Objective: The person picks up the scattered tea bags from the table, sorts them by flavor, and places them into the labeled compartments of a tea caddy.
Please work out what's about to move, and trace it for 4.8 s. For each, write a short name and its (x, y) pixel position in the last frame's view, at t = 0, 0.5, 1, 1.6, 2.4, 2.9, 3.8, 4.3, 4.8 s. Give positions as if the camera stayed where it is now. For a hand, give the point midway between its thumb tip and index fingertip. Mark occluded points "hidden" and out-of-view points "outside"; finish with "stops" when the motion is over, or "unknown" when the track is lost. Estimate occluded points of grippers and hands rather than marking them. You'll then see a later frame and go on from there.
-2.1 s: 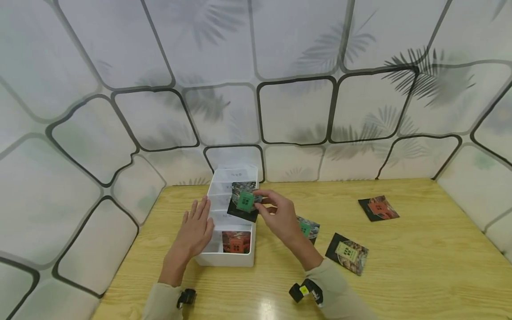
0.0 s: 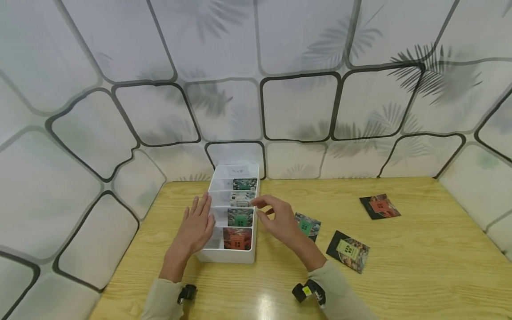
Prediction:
green tea bag packet: (306, 228) (306, 228) (306, 228) (306, 228) (303, 230) (304, 226) (300, 212) (292, 208) (293, 201)
right hand: (254, 207) (271, 204) (285, 207) (297, 213) (299, 226) (301, 223) (296, 205) (292, 204) (292, 194)

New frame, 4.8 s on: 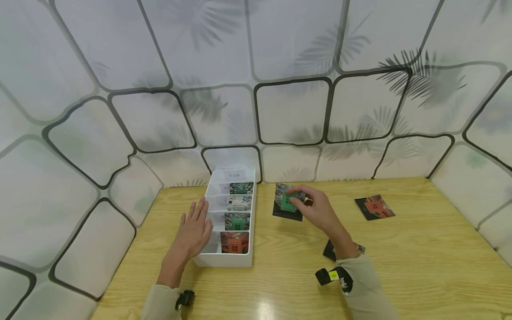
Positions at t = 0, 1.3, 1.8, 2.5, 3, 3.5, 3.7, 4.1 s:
green tea bag packet: (288, 203) (264, 206) (247, 205) (234, 211) (234, 216) (233, 221) stops
right hand: (288, 196) (268, 198) (254, 197) (241, 205) (239, 210) stops

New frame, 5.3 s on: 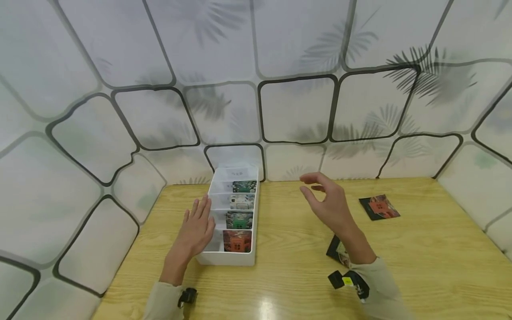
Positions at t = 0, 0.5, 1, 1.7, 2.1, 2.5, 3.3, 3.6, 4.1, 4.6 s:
red tea bag packet: (379, 208) (379, 208) (379, 208) (379, 208) (379, 208) (379, 208) (373, 205) (374, 205) (385, 200) (387, 192)
right hand: (300, 185) (336, 175) (360, 175) (389, 185) (393, 191) (383, 199) (377, 205) (379, 204) (385, 196) (388, 187)

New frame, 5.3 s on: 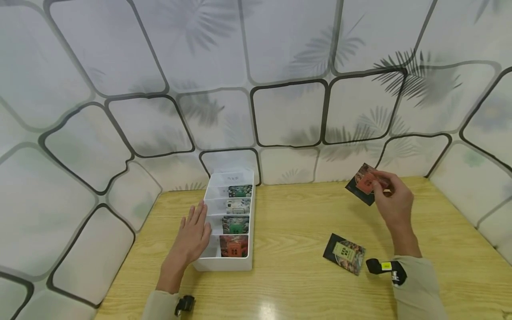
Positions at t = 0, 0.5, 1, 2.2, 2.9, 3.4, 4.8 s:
red tea bag packet: (365, 184) (353, 184) (338, 184) (310, 191) (291, 201) (271, 205) (231, 231)
right hand: (373, 176) (360, 177) (346, 179) (318, 185) (297, 194) (277, 198) (235, 224)

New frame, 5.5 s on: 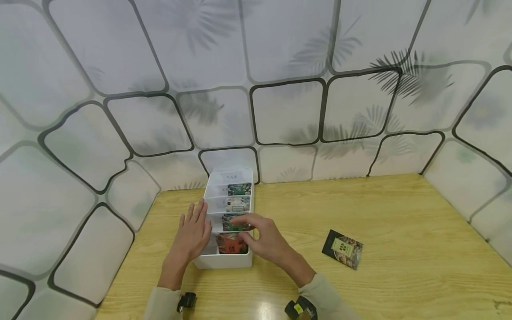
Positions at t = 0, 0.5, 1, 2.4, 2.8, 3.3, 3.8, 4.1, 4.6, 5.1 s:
yellow tea bag packet: (342, 249) (342, 249) (342, 249) (342, 249) (340, 249) (340, 248) (343, 245) (346, 238) (339, 237) (340, 227)
right hand: (235, 228) (239, 225) (255, 224) (327, 235) (337, 245) (340, 252) (346, 249) (349, 238) (345, 226) (340, 220)

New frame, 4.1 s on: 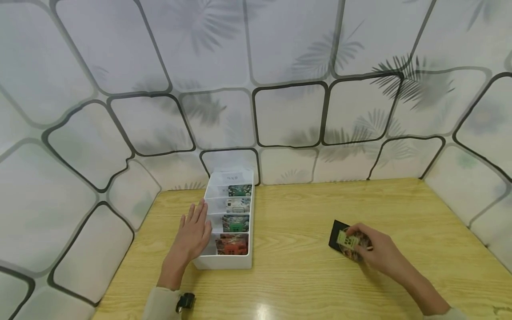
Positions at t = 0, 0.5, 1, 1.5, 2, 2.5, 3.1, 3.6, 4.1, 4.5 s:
yellow tea bag packet: (346, 240) (340, 239) (340, 229) (328, 218) (302, 205) (282, 189) (263, 174) (248, 165) (240, 162) (239, 169)
right hand: (349, 241) (345, 229) (340, 223) (334, 211) (309, 199) (287, 182) (269, 168) (254, 159) (246, 158) (244, 165)

